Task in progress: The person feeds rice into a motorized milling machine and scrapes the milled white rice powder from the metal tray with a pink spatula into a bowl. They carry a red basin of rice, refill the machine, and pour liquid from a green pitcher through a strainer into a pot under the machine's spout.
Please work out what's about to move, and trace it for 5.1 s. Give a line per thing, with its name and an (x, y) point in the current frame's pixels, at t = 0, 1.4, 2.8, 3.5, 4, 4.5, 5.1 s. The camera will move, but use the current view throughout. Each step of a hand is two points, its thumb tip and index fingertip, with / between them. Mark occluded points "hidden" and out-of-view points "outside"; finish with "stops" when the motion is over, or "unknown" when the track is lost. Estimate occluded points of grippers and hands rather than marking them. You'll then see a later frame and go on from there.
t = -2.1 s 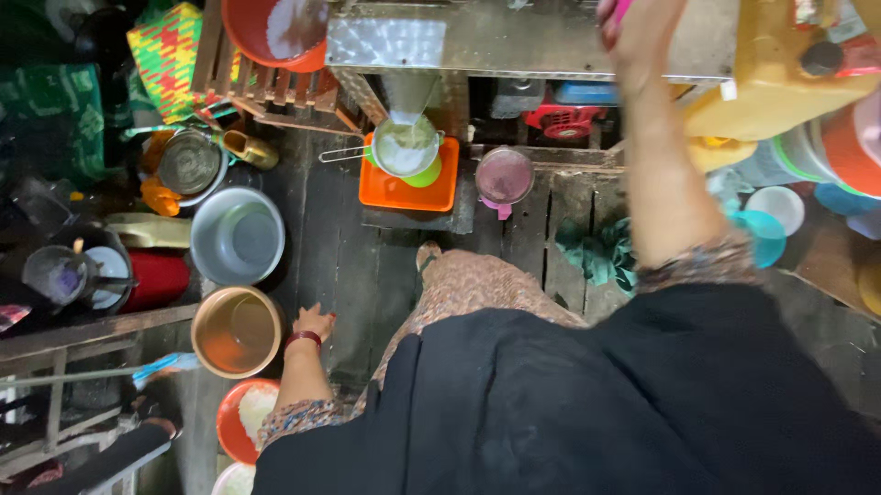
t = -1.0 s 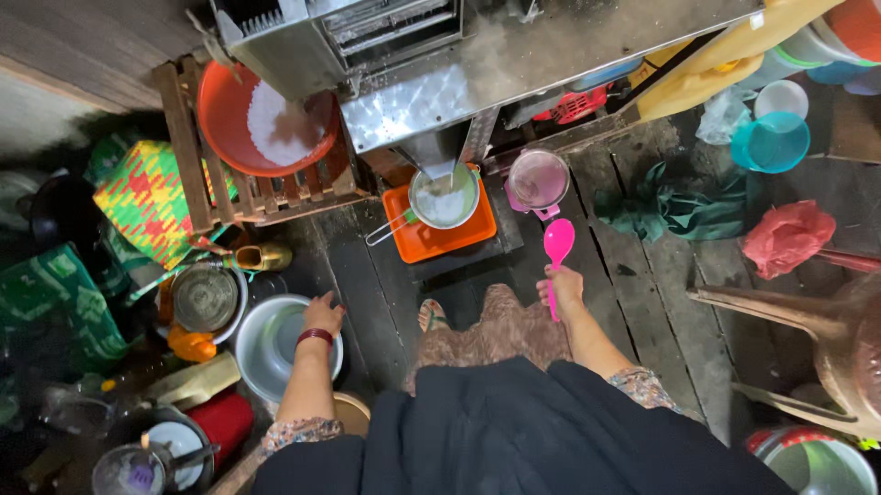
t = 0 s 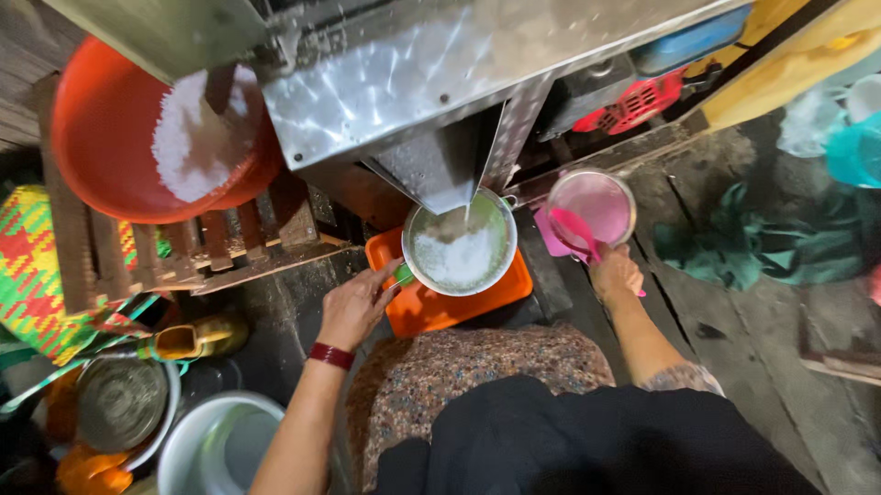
pink plastic spoon: (584, 239) (654, 170) (495, 203) (581, 247) (317, 141) (244, 24) (249, 15)
pink plastic pitcher: (573, 230) (588, 179) (235, 308) (337, 259) (313, 258) (304, 276) (333, 243)
round metal mesh strainer: (592, 209) (611, 140) (122, 277) (315, 212) (284, 232) (290, 250) (329, 211)
green plastic pitcher: (454, 252) (454, 252) (454, 252) (454, 252) (454, 252) (454, 252) (501, 194)
metal strainer with long wire handle: (460, 241) (460, 241) (492, 160) stops
left hand: (396, 289)/(399, 258) (620, 199)/(612, 200) (118, 408)/(113, 388) (281, 298)/(284, 276) (269, 304)/(273, 303) (273, 315)/(279, 325) (301, 271)/(310, 293)
right hand: (591, 259)/(595, 238) (607, 194)/(610, 193) (449, 223)/(415, 220) (522, 248)/(509, 240) (417, 171)/(369, 123) (288, 96)/(242, 56) (450, 259)/(449, 203)

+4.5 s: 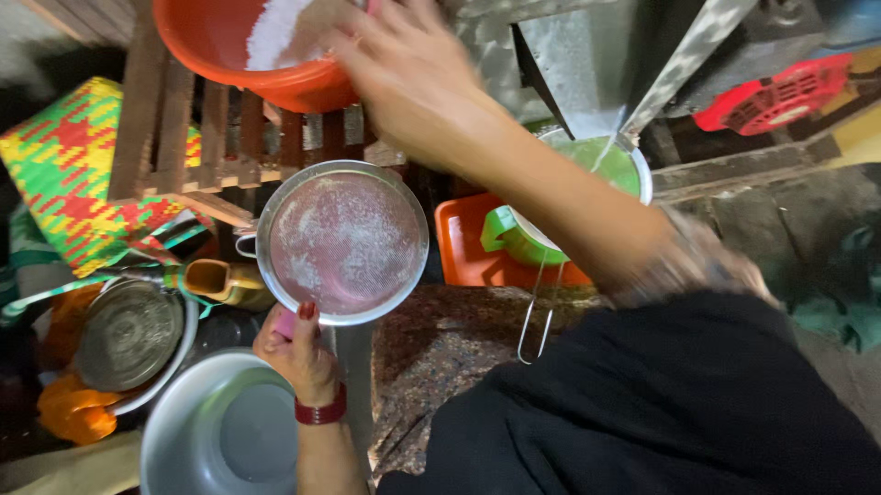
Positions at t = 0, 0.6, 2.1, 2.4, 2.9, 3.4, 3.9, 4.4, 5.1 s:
pink plastic spoon: (372, 7) outside stops
pink plastic pitcher: (347, 272) (384, 246) (484, 241) (529, 239) (548, 244) stops
round metal mesh strainer: (343, 242) (388, 211) (490, 186) (536, 182) (576, 187) stops
green plastic pitcher: (545, 237) (554, 232) (633, 275) (674, 267) (728, 264) (728, 218) (732, 223) (748, 232) (745, 236)
metal strainer with long wire handle: (585, 179) (585, 179) (676, 225) (741, 214) (791, 212) (620, 16) outside (263, 31) (272, 25)
left hand: (308, 306)/(311, 318) (347, 266)/(349, 291) (446, 229)/(441, 251) (493, 219)/(481, 239) (710, 293)/(718, 269) (508, 104)/(522, 85) (196, 37)/(174, 24) (200, 71)/(195, 41) (286, 122)/(293, 103)
right hand: (380, 91)/(349, 45) (489, 287)/(497, 232) (709, 308)/(717, 296) (772, 307)/(775, 303) (794, 310)/(801, 308) (818, 296)/(835, 304) (813, 302)/(814, 309) (868, 296)/(873, 299) (852, 234)/(866, 230)

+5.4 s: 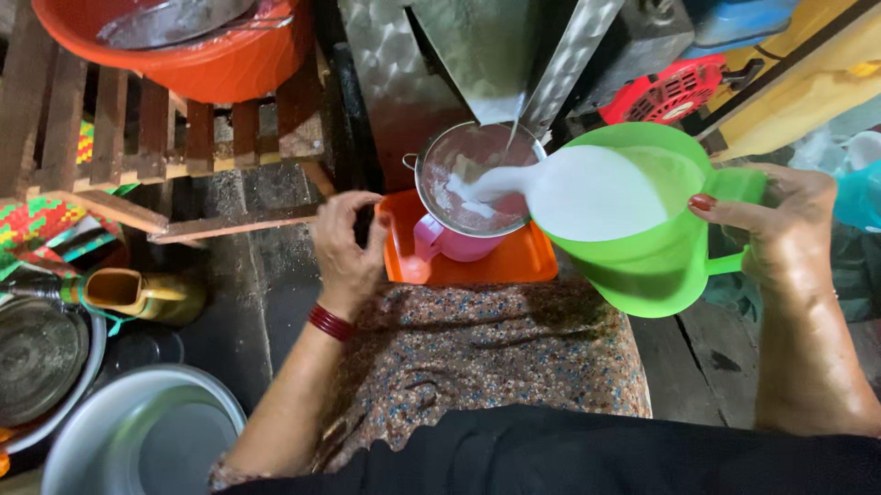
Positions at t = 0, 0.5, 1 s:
green plastic pitcher: (628, 217) (640, 209) (652, 198)
left hand: (384, 211)/(374, 196) (398, 167)/(389, 146) (401, 161)/(406, 160)
right hand: (702, 207)/(707, 186) (688, 187)/(695, 173) (672, 170)/(685, 139)

